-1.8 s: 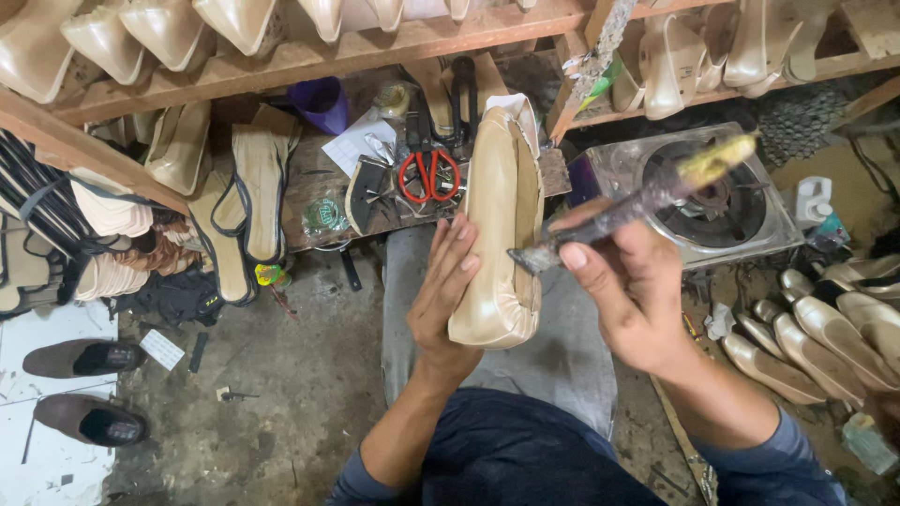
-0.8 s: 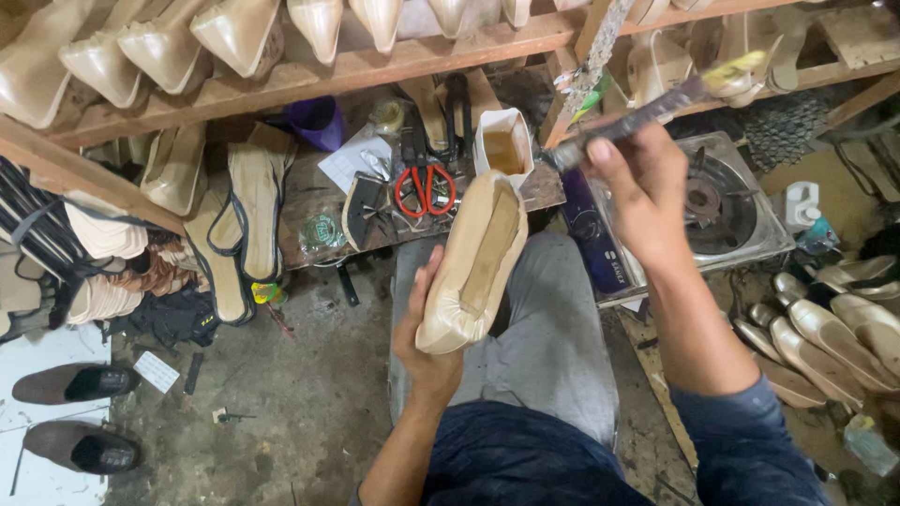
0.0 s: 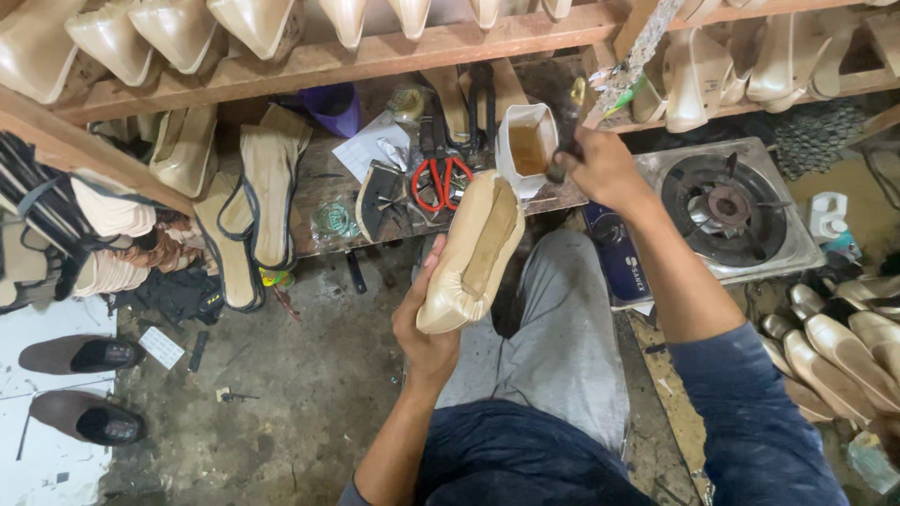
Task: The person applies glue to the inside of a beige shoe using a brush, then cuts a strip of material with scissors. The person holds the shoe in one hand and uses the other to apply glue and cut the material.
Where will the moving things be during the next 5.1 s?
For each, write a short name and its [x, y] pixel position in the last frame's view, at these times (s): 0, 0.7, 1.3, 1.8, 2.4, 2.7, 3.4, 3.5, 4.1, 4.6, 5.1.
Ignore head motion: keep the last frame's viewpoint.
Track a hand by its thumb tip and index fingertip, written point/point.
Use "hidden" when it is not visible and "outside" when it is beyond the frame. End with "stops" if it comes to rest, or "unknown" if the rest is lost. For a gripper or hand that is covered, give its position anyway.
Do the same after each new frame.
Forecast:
beige shoe with open underside: [472, 253] [508, 249] [518, 256] [525, 258] [539, 277] [551, 283] [555, 297] [551, 298] [541, 321] [542, 323] [502, 342]
glue brush with yellow-tipped handle: [570, 129] [666, 285] [686, 268] [690, 261] [719, 364] [723, 357] [725, 318] [723, 333] [726, 368] [723, 358] [575, 119]
left hand: [461, 291]/[437, 254] [508, 300]/[482, 273] [520, 306]/[502, 285] [527, 314]/[507, 288] [534, 321]/[514, 282] [540, 319]/[520, 268] [537, 320]/[529, 267] [536, 324]/[528, 267] [541, 360]/[539, 265] [538, 362]/[534, 279] [430, 297]/[482, 260]
right hand: [557, 155]/[572, 148] [583, 300]/[579, 273] [602, 311]/[597, 283] [606, 305]/[602, 277] [604, 373]/[603, 338] [614, 344]/[608, 317] [609, 334]/[606, 307] [609, 344]/[605, 314] [614, 330]/[611, 306] [610, 320]/[600, 297] [560, 138]/[563, 127]

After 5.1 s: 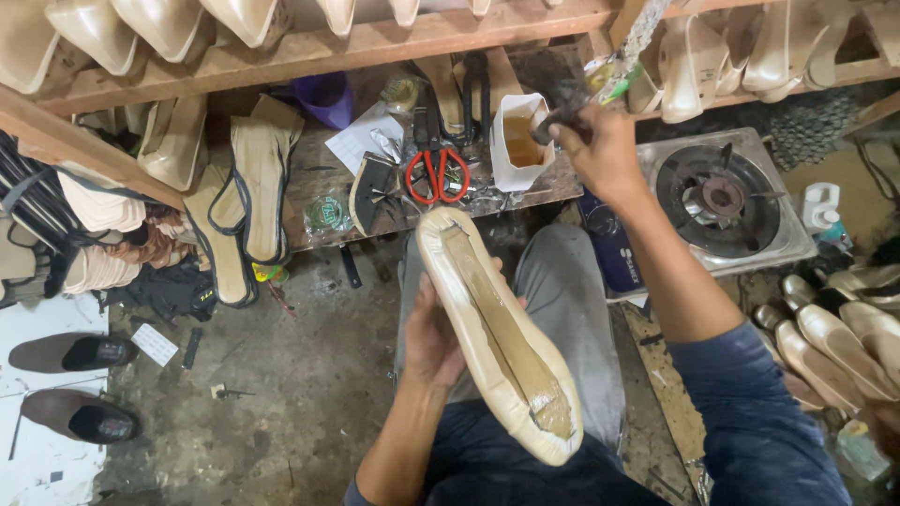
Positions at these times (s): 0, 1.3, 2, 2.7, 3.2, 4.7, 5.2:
glue brush with yellow-tipped handle: [570, 110] [609, 265] [602, 272] [616, 271] [577, 318] [565, 368] [570, 369]
left hand: [424, 290]/[477, 253] [463, 277]/[453, 233] [461, 279]/[453, 235] [466, 277]/[458, 233] [465, 281]/[465, 239] [464, 276]/[480, 237] [464, 280]/[486, 236]
right hand: [555, 129]/[558, 118] [546, 254]/[555, 236] [537, 258]/[546, 239] [545, 260]/[558, 240] [537, 302]/[539, 254] [543, 321]/[534, 296] [540, 325]/[533, 297]

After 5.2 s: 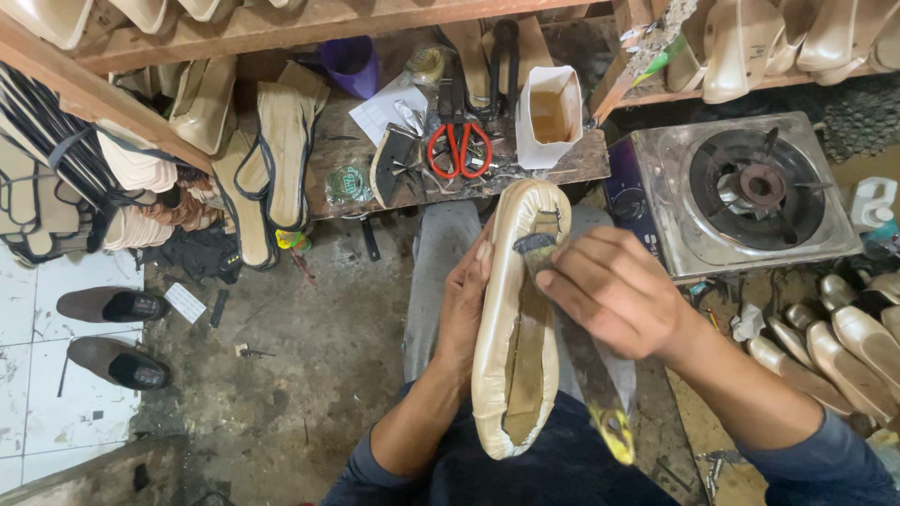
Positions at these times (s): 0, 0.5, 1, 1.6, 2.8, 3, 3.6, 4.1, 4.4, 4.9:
beige shoe with open underside: [519, 319] [515, 319] [511, 309] [467, 303] [510, 285] [514, 292] [513, 295] [515, 292] [494, 245] [519, 256]
glue brush with yellow-tipped handle: [579, 349] [577, 352] [589, 329] [603, 92] [635, 250] [624, 263] [619, 311] [632, 294] [561, 347] [647, 161]
left hand: [479, 254]/[505, 212] [479, 251]/[503, 215] [464, 263]/[494, 207] [426, 261]/[480, 253] [468, 254]/[479, 198] [474, 259]/[486, 201] [476, 264]/[487, 208] [475, 254]/[495, 205] [454, 198]/[510, 189] [483, 212]/[503, 167]
right hand: [552, 304]/[547, 274] [552, 311]/[543, 285] [568, 286]/[554, 248] [582, 118]/[593, 107] [567, 241]/[574, 215] [574, 253]/[579, 226] [567, 278]/[568, 241] [573, 273]/[557, 261] [532, 334]/[520, 299] [582, 218]/[583, 197]

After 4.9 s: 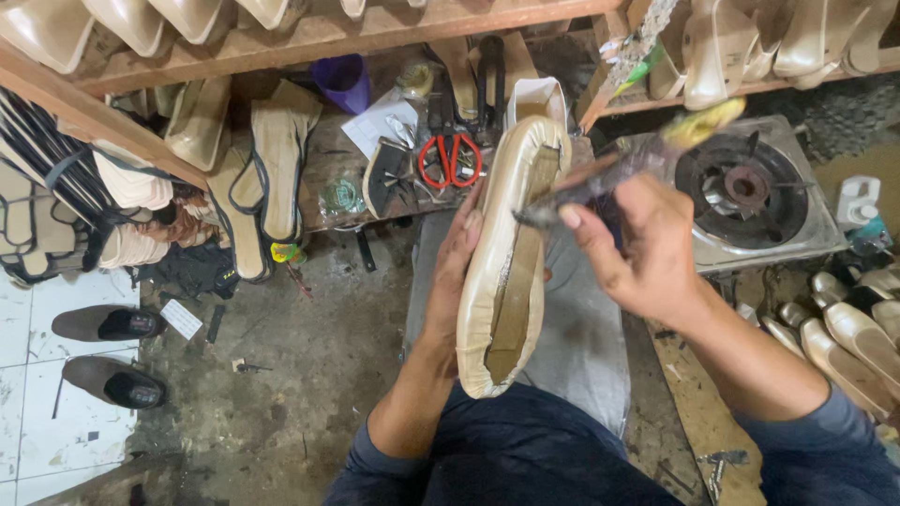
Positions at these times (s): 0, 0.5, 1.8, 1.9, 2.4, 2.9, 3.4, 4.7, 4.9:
beige shoe with open underside: [509, 260] [512, 262] [485, 296] [496, 284] [598, 279] [537, 247] [555, 237] [374, 214] [435, 203]
glue brush with yellow-tipped handle: [627, 163] [659, 126] [735, 313] [744, 212] [623, 182] [710, 192] [722, 184] [463, 277] [490, 327]
left hand: [472, 218]/[491, 174] [474, 226]/[490, 177] [440, 268]/[497, 253] [444, 262]/[496, 241] [526, 357]/[514, 286] [519, 341]/[484, 264] [552, 324]/[506, 255] [406, 283]/[348, 249] [469, 288]/[396, 250]
right hand: [568, 220]/[568, 200] [594, 176]/[599, 159] [621, 304]/[623, 272] [657, 214]/[665, 182] [631, 211]/[613, 173] [689, 167]/[673, 163] [690, 181]/[684, 168] [427, 294]/[432, 227] [437, 368]/[472, 240]

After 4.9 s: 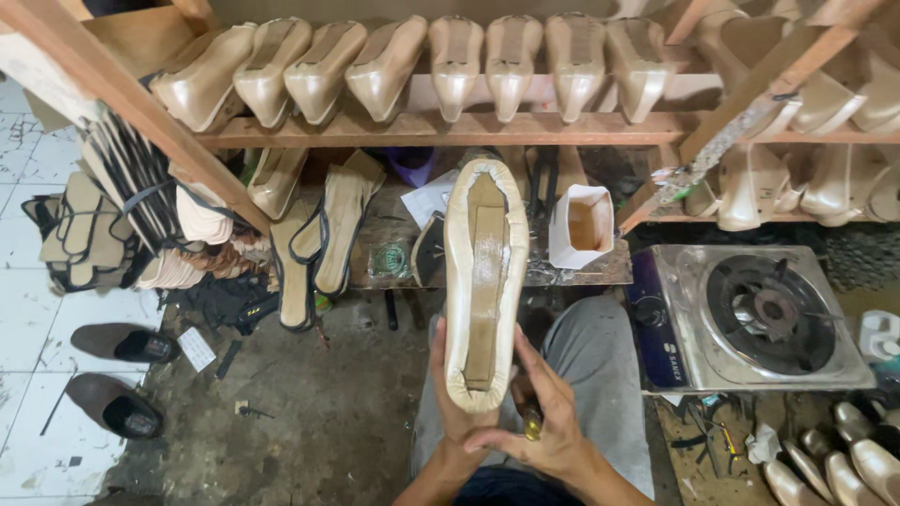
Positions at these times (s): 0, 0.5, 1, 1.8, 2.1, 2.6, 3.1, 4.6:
beige shoe with open underside: [484, 284] [557, 272] [567, 321] [594, 359] [596, 360] [587, 348] [591, 343] [598, 342]
glue brush with yellow-tipped handle: [529, 417] [591, 450] [766, 242] [853, 228] outside outside [813, 227] hidden
beige shoe on a last: [748, 188] [748, 188] [748, 188] [781, 199] [858, 358] [807, 460] [758, 191] [748, 191]
pair of beige shoes: [790, 82] [790, 82] [790, 82] [790, 82] [790, 82] [790, 82] [790, 82] [840, 123]
left hand: [506, 372]/[439, 322] [561, 379]/[522, 330] [569, 401]/[523, 338] [532, 384]/[552, 360] [570, 439]/[543, 370] [573, 434]/[538, 359] [561, 410]/[536, 356] [565, 407]/[542, 354]
right hand: [468, 452]/[521, 328] [525, 429]/[604, 343] [732, 234]/[738, 224] [802, 217]/[799, 224] outside outside [773, 207]/[770, 215] [827, 85]/[847, 87]

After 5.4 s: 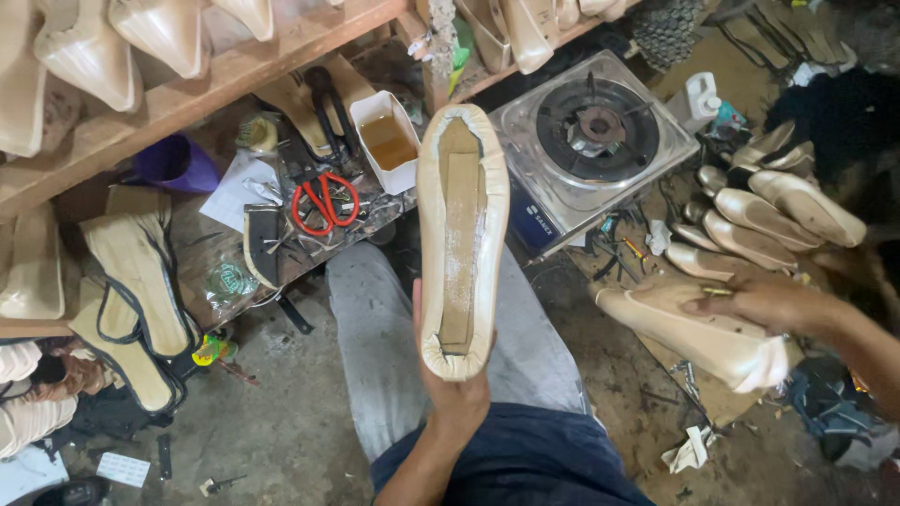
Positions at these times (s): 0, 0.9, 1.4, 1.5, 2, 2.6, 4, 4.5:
beige shoe with open underside: [461, 242] [480, 252] [480, 249] [472, 246] [413, 246] [311, 274] [458, 257] [481, 241]
glue brush with yellow-tipped handle: [720, 291] [712, 101] outside outside [637, 228] [578, 260] outside hidden
pair of beige shoes: [692, 330] [575, 322] stops
glossy beige shoe on a last: outside outside outside outside [523, 195] [459, 195] [599, 318] [599, 318]
left hand: [484, 332]/[422, 288] [445, 319]/[435, 285] [438, 318]/[437, 280] [438, 321]/[430, 281] [456, 330]/[383, 300] [410, 334]/[314, 334] [449, 313]/[435, 286] [459, 304]/[446, 278]
right hand: [691, 307]/[703, 307] [681, 89]/[684, 97] outside outside [606, 223]/[580, 222] [538, 251]/[518, 244] outside unknown

